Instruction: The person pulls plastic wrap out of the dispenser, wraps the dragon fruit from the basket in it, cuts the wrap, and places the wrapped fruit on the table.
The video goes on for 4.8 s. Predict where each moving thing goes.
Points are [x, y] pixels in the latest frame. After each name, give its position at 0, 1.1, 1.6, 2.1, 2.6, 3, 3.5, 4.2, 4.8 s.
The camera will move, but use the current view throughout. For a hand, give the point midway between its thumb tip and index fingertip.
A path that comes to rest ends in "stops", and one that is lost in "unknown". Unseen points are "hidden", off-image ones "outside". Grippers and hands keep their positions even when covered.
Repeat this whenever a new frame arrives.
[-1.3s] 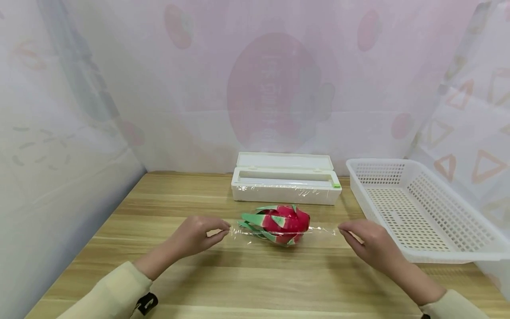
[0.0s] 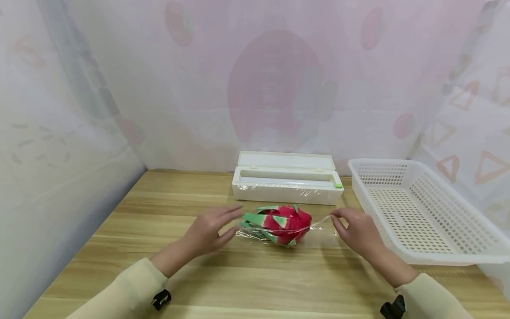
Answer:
clear plastic wrap sheet: [286, 229] [288, 228] [287, 226] [286, 226] [287, 226] [284, 224] [284, 220] [283, 217] [285, 214]
left hand: [237, 222] [251, 243] [252, 240] unknown
right hand: [325, 216] [321, 212] [310, 207] [310, 205] [306, 228] [299, 227] [294, 222] [286, 216] [290, 213]

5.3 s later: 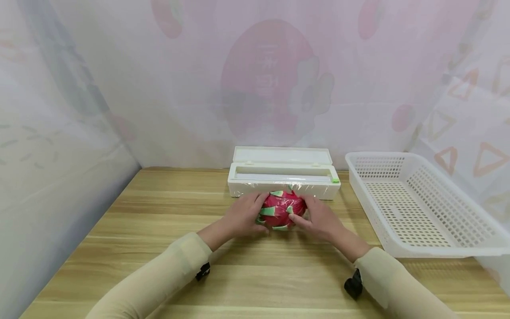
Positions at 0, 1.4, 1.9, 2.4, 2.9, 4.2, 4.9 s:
right hand: [286, 205] [279, 209] [281, 210] [282, 213] stops

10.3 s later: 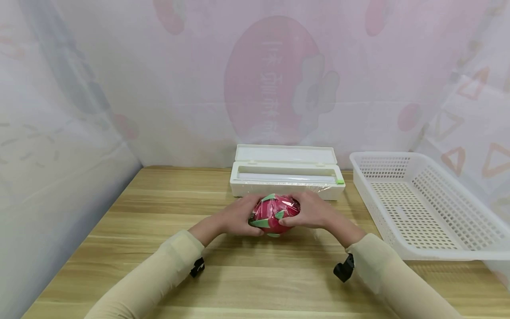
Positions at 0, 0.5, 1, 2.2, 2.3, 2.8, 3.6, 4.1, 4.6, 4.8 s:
clear plastic wrap sheet: [277, 211] [277, 209] [277, 209] [278, 209] [278, 209] [279, 211] [280, 212] [268, 206] stops
left hand: [260, 214] [261, 210] [261, 211] [260, 210] [260, 210] [261, 212] [261, 210] [273, 190] [299, 181] [307, 178]
right hand: [274, 209] [273, 204] [273, 205] [278, 205] [278, 206] [279, 210] [286, 210] [307, 188] [324, 177] [324, 178]

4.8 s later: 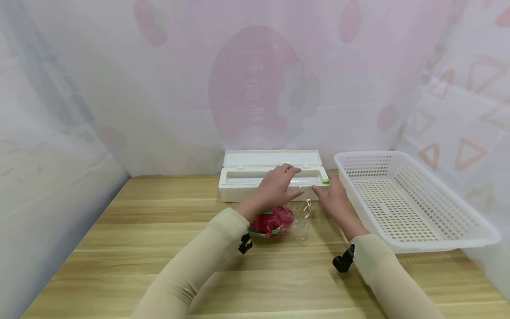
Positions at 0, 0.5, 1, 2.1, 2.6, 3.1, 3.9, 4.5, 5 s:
left hand: [295, 180] [314, 178] [319, 180] [314, 182] [313, 183] [312, 184] [306, 183] [304, 183] [299, 179]

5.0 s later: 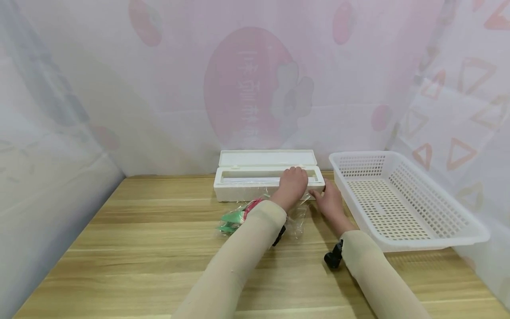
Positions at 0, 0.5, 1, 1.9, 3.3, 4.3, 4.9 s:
left hand: [295, 179] [278, 178] [272, 179] [263, 181] [237, 180] [219, 182] [208, 181]

